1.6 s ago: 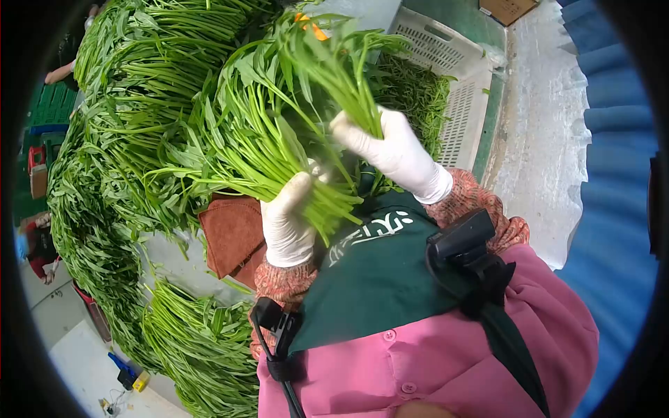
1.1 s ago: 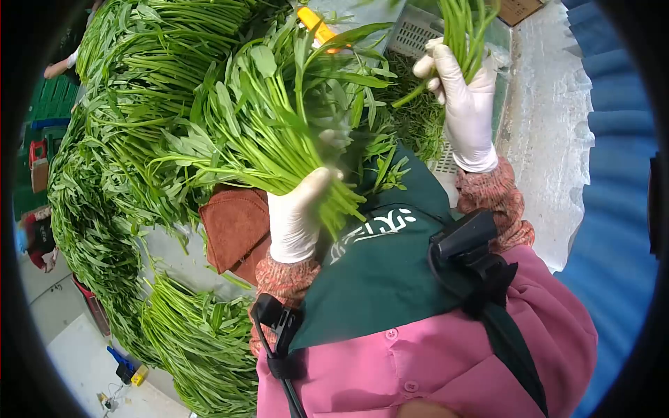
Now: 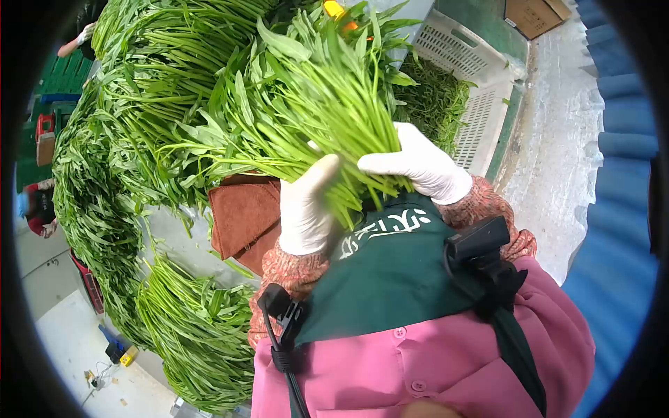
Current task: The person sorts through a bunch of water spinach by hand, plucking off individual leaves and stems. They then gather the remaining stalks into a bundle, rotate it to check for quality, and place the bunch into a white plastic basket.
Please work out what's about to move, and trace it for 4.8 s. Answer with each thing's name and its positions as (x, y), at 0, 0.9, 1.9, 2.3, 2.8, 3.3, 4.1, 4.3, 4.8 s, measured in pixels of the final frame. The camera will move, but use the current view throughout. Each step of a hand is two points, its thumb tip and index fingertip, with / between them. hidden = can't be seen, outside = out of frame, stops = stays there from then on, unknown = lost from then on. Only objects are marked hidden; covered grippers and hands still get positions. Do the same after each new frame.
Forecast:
bunch of water spinach: (319, 115) (235, 138) (292, 123) (293, 115) (292, 77) (357, 78) (327, 111) (319, 115) (282, 65)
left hand: (328, 159)/(316, 130) (311, 167)/(301, 149) (346, 151)/(324, 130) (349, 154)/(331, 137) (367, 145)/(348, 129) (354, 125)/(352, 88) (305, 178)/(318, 114) (310, 177)/(322, 120) (378, 206)/(400, 74)
right hand: (364, 163)/(343, 135) (412, 100)/(405, 96) (357, 171)/(347, 155) (359, 160)/(352, 140) (505, 60)/(500, 80) (394, 120)/(385, 103) (379, 141)/(359, 110) (365, 153)/(351, 124) (371, 187)/(326, 156)

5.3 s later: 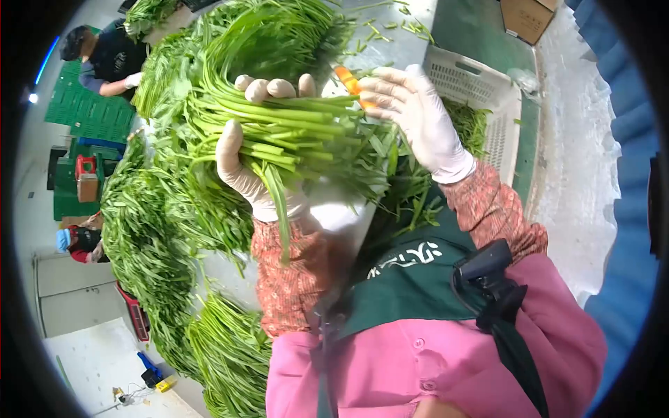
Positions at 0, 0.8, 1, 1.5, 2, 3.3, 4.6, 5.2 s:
bunch of water spinach: (267, 104) (244, 107) (249, 112) (244, 121) (238, 121) (268, 108) (403, 128) (374, 112)
left hand: (222, 131)/(240, 82) (205, 120)/(246, 68) (205, 127)/(252, 68) (181, 154)/(198, 108) (170, 165)/(187, 111) (376, 163)/(370, 136) (390, 158)/(389, 153) (331, 165)/(376, 148)
right hand: (417, 68)/(374, 74) (403, 228)/(399, 230) (440, 157)/(431, 118) (356, 199)/(384, 196) (322, 186)/(302, 158) (332, 180)/(346, 104) (426, 148)/(399, 147) (387, 150)/(361, 149)

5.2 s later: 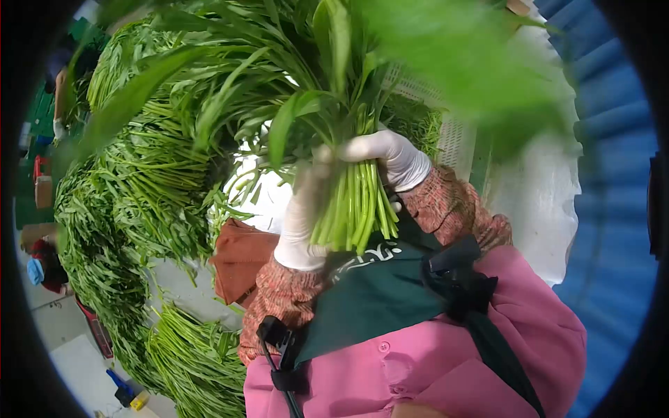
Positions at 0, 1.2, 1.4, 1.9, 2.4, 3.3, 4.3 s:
bunch of water spinach: (334, 104) (224, 145) (242, 138) (254, 133) (261, 127) (256, 145) (267, 154)
left hand: (285, 163)/(335, 144) (259, 207)/(282, 178) (267, 206)/(293, 180) (267, 220)/(295, 188) (274, 220)/(302, 190) (273, 224)/(294, 194) (292, 221)/(316, 195)
right hand: (347, 147)/(318, 145) (304, 140)/(280, 148) (292, 156)/(295, 142) (305, 110)/(302, 137) (292, 118)/(306, 131) (331, 89)/(351, 102) (310, 168)/(314, 154)

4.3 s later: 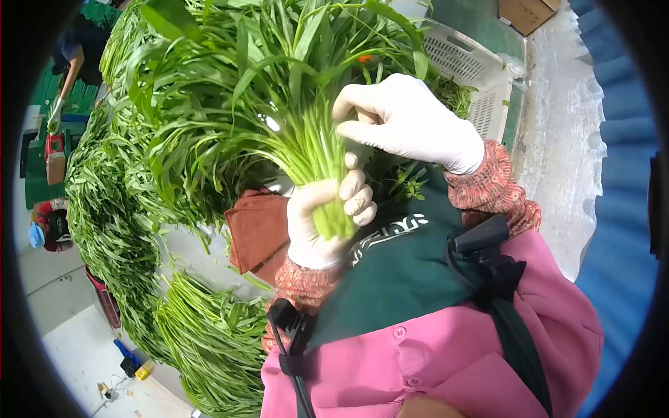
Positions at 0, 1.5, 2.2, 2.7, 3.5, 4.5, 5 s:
bunch of water spinach: (298, 110) (299, 122) (295, 121) (285, 125) (296, 118) (305, 124) (294, 124)
left hand: (323, 185)/(350, 158) (333, 184)/(352, 162) (340, 182)/(354, 163) (324, 185)/(343, 160) (316, 184)/(339, 159) (345, 195)/(363, 169) (371, 193)/(363, 164)
right hand: (346, 128)/(350, 114) (338, 138)/(356, 135) (331, 138)/(337, 138) (405, 89)/(396, 95) (400, 83)/(394, 81) (360, 133)/(348, 124) (342, 152)/(345, 134)

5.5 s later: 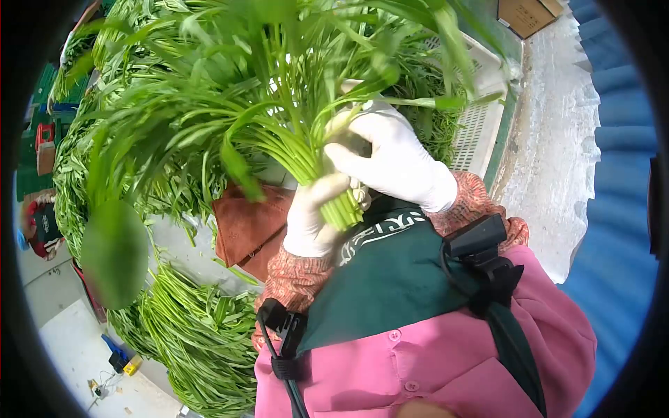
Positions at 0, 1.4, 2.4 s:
bunch of water spinach: (287, 110) (299, 111) (306, 106)
left hand: (336, 180)/(345, 156) (340, 182)/(357, 162) (346, 188)/(371, 164)
right hand: (336, 149)/(338, 140) (364, 113)/(361, 107) (366, 123)/(351, 108)

